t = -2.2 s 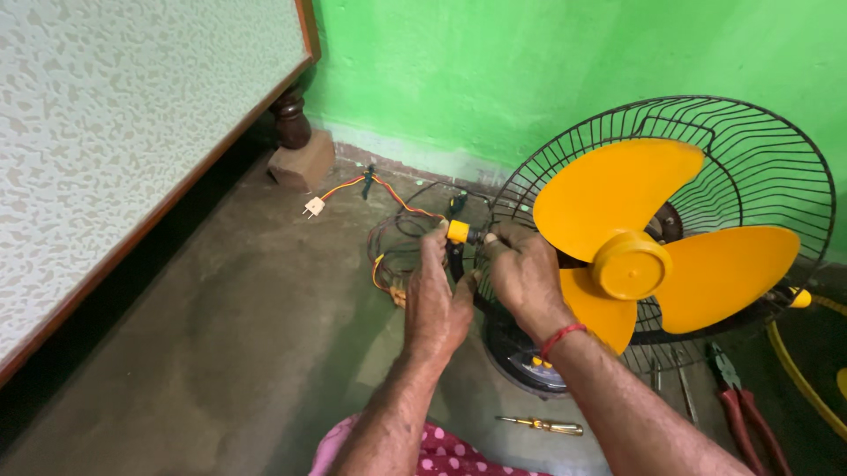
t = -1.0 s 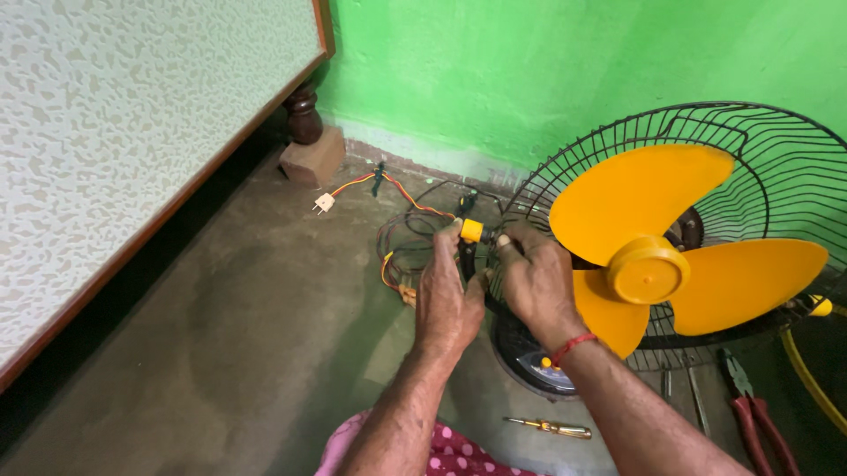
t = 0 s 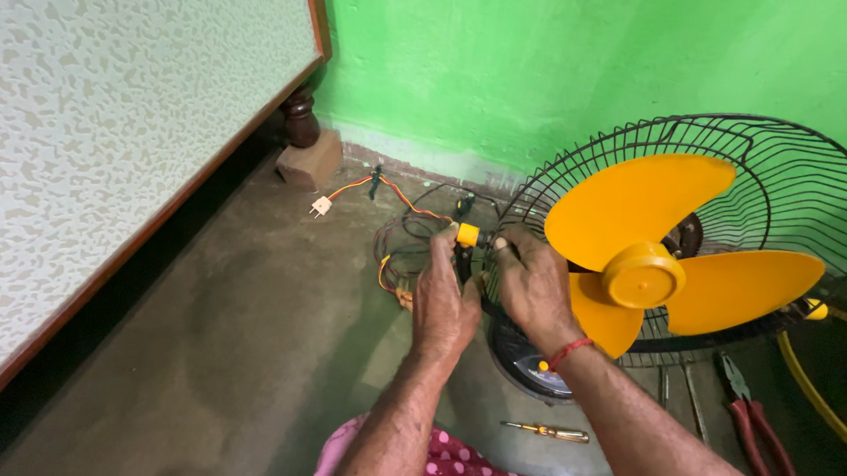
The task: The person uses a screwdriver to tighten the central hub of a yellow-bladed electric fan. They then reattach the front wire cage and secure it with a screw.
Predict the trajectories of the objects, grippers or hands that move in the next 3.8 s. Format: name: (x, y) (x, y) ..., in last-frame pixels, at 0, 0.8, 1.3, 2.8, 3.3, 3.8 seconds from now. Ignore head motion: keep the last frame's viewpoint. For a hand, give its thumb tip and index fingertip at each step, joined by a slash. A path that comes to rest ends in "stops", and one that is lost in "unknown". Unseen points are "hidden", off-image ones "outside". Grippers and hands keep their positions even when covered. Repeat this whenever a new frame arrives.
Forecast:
right hand: (500, 243)/(501, 239) (497, 245)/(499, 239) (504, 240)/(495, 249) (502, 247)/(499, 242) (496, 241)/(485, 256) (550, 323)/(542, 335)

